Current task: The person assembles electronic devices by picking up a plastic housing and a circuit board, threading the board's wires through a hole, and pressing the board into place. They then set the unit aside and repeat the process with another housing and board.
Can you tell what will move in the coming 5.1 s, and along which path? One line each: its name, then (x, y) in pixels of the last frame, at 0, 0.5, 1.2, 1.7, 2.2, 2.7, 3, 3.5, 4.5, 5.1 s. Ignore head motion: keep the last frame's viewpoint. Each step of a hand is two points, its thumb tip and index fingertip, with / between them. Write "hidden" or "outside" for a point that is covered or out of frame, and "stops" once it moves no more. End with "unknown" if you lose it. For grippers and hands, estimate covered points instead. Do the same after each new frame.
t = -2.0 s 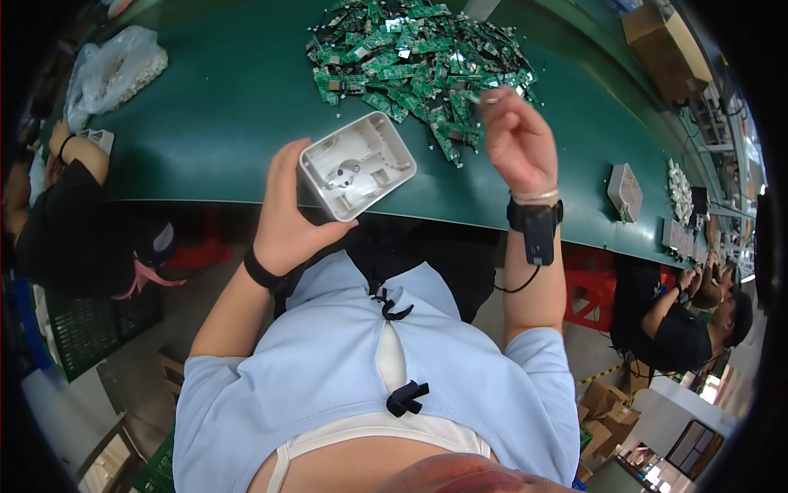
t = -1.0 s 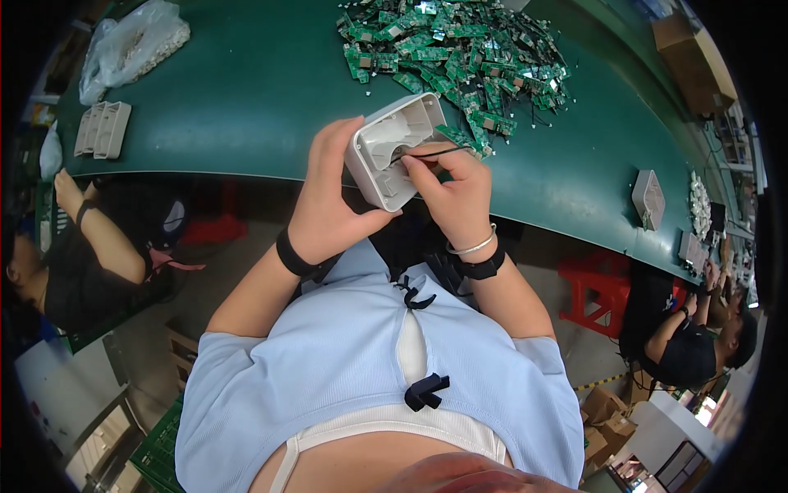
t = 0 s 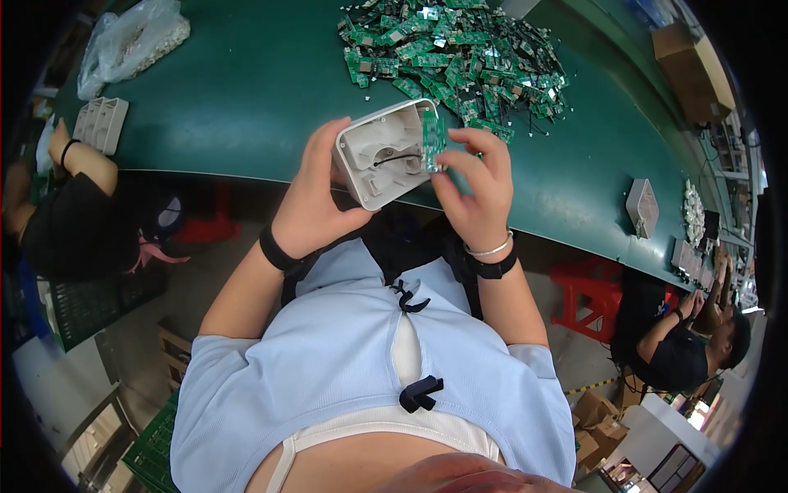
white plastic housing: (390, 153) (388, 154) (387, 155) (599, 180) (629, 199) (651, 225) stops
green circuit board with wire: (432, 139) (398, 212) (388, 215) (589, 210) (619, 224) hidden hidden hidden hidden hidden
left hand: (371, 207)/(347, 119) (372, 209)/(344, 126) (375, 212)/(343, 126) (365, 198)/(343, 114) (336, 193)/(320, 122) (335, 194)/(328, 129) (336, 196)/(339, 144) (320, 224)/(319, 185) (367, 179)/(369, 143) (374, 177)/(374, 140)
right hand: (446, 164)/(448, 148) (410, 227)/(406, 216) (397, 216)/(392, 201) (591, 214)/(591, 207) (623, 219)/(623, 213) (654, 206)/(657, 199) (528, 246)/(528, 223) (435, 420)/(419, 406) (452, 121)/(452, 97) (455, 59)/(454, 54)

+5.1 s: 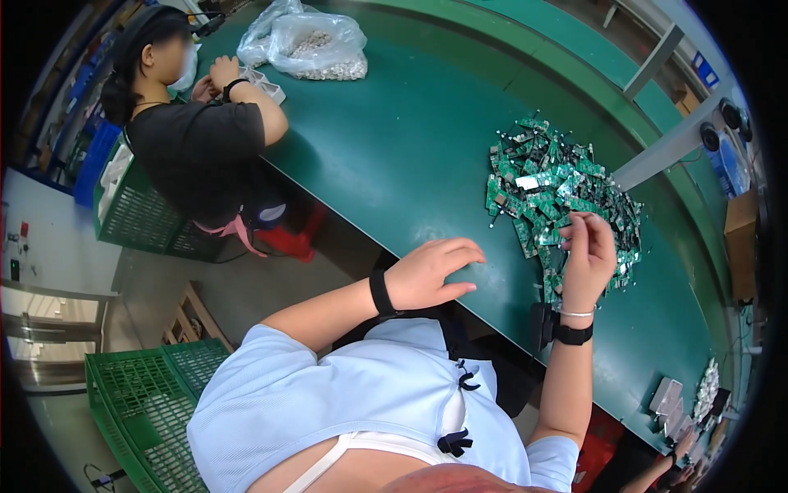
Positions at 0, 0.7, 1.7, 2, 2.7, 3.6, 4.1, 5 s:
white plastic housing: (262, 89) (262, 89) (262, 89) (258, 99) (394, 163) (456, 242) (467, 254) (472, 260)
green circuit board with wire: (557, 261) (496, 227) (524, 241) (524, 241) (542, 262) (523, 243) (511, 253) (500, 249)
left hand: (469, 289)/(483, 261) (490, 258)/(493, 242) (334, 130)/(313, 111) (283, 123)/(266, 117) (370, 216)/(375, 202) (413, 271)/(408, 198) (433, 289)/(430, 215) (429, 290)/(431, 215)
right hand: (566, 222)/(566, 217) (509, 246)/(514, 237) (506, 262)/(503, 260) (500, 266)/(498, 264) (499, 268)/(499, 263) (499, 271)/(501, 262) (468, 269)/(471, 265) (498, 278)/(504, 272)

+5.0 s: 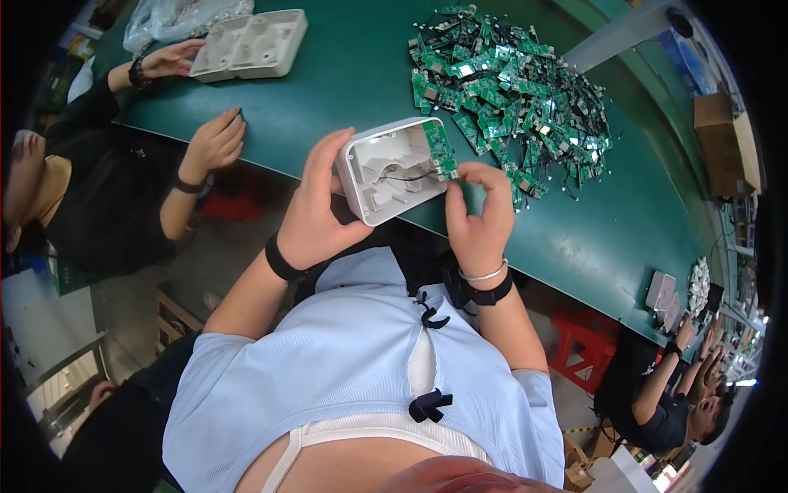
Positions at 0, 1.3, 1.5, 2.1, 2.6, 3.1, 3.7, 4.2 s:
white plastic housing: (396, 170) (385, 164) (398, 174) (636, 251) (648, 275) (652, 281) stops
green circuit board with wire: (440, 149) (384, 219) (399, 230) (624, 280) (639, 302) (646, 306) hidden hidden
white plastic housing: (271, 43) (271, 43) (271, 43) (328, 39) (329, 41) (375, 143) (402, 167) (416, 164)
green circuit board with wire: hidden hidden hidden hidden hidden hidden (601, 157) (671, 190)
white plastic housing: (220, 51) (220, 51) (220, 51) (278, 32) (273, 33) (313, 100) (340, 110) (339, 113)
left hand: (372, 215)/(349, 130) (366, 217)/(333, 131) (350, 221)/(344, 131) (322, 72)/(288, 39) (324, 69)/(286, 61) (345, 186)/(318, 148) (376, 212)/(356, 174) (383, 211)/(373, 165)
right hand: (448, 184)/(455, 176) (394, 212)/(389, 203) (411, 222)/(402, 215) (623, 276)/(624, 270) (641, 298)/(643, 292) (566, 191)/(574, 179) (597, 178)/(591, 162) (623, 149)/(619, 138)

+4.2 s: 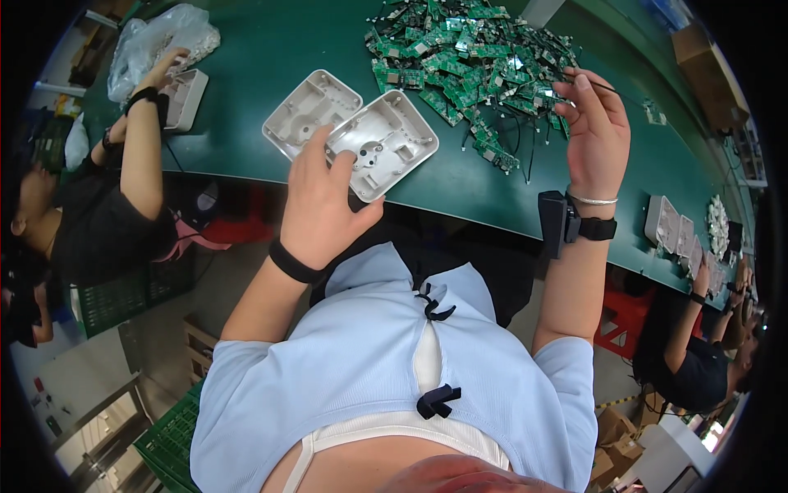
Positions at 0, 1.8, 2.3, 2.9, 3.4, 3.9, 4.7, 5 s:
white plastic housing: (383, 144) (392, 150) (386, 149) (408, 167) (626, 203) (640, 207) stops
green circuit board with wire: (654, 113) (412, 189) (401, 198) (420, 225) (627, 238) stops
white plastic housing: (311, 115) (311, 115) (311, 115) (311, 115) (311, 115) (312, 120) (392, 167) (398, 161)
green circuit board with wire: hidden hidden hidden hidden hidden hidden (557, 119) (497, 141)
left hand: (370, 200)/(350, 158) (380, 206)/(341, 121) (382, 205)/(335, 125) (390, 232)/(346, 140) (293, 172)/(241, 119) (308, 166)/(255, 113) (376, 217)/(344, 140) (388, 215)/(354, 131)
right hand: (592, 84)/(586, 75) (430, 194)/(429, 184) (413, 208)/(412, 196) (435, 226)/(418, 214) (629, 241)/(626, 228) (624, 204)/(626, 190) (538, 132)/(531, 120) (445, 170)/(441, 161)

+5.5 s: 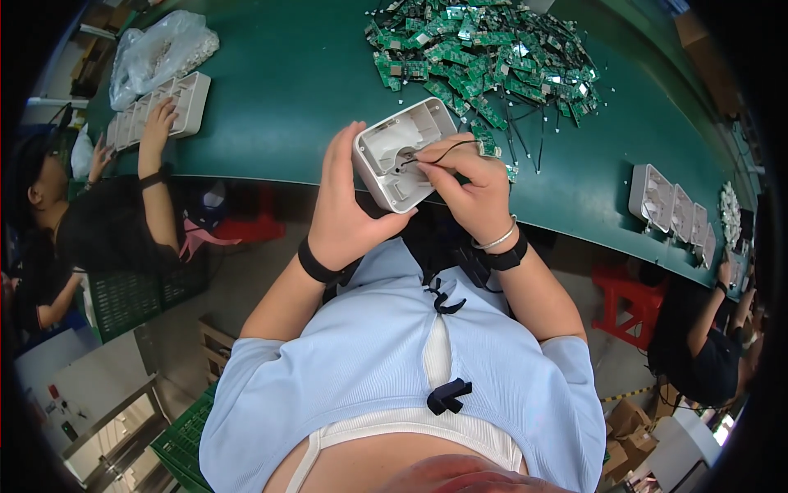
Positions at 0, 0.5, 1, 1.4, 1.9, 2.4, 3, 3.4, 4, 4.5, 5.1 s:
white plastic housing: (406, 153) (405, 152) (407, 155) (404, 154) (406, 155) (404, 152) (508, 214) (614, 183) (644, 179) stops
green circuit board with wire: (486, 139) (472, 137) (465, 142) (458, 150) (415, 210) (418, 208) (514, 276) (608, 221) hidden hidden hidden
green circuit board with wire: hidden hidden hidden hidden (496, 170) (496, 170) (496, 170) (496, 170) (496, 170) (486, 169) (514, 140)
left hand: (403, 209)/(356, 121) (409, 209)/(362, 126) (398, 208)/(358, 122) (398, 208)/(360, 125) (402, 208)/(362, 127) (401, 205)/(358, 128) (426, 257)/(422, 164) (440, 233)/(460, 194) (432, 180)/(438, 154) (427, 152)/(432, 137) (378, 151)/(363, 115)
right hand: (426, 172)/(421, 164) (418, 173)/(414, 168) (451, 171)/(453, 155) (468, 164)/(462, 149) (428, 225)/(424, 215) (421, 201)/(418, 184) (525, 265)/(515, 259) (614, 218)/(613, 211) (645, 207)/(645, 199) (499, 197)/(507, 204) (537, 158)/(527, 146)

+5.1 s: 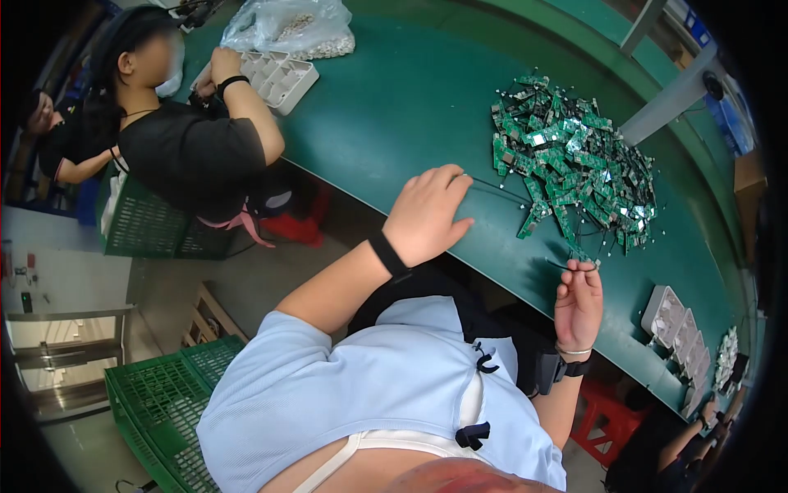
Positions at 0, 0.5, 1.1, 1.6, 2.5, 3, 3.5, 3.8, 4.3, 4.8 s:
green circuit board with wire: (579, 255) (579, 251) (571, 255) (564, 251) (561, 249) stops
left hand: (466, 219)/(468, 184) (441, 240)/(443, 203) (443, 212)/(425, 185) (447, 211)/(433, 191) (454, 216)/(442, 198) (456, 218)/(444, 198) (456, 220)/(445, 201) (455, 222)/(445, 200) (447, 213)/(436, 187) (437, 189)/(426, 168)
right hand: (586, 272)/(582, 260) (594, 265)/(593, 253) (569, 267)/(574, 255) (555, 270)/(560, 262) (556, 271)/(560, 262) (552, 271)/(554, 263) (551, 269)/(554, 260) (556, 266)/(558, 257) (551, 263)/(554, 255) (549, 262)/(550, 255)

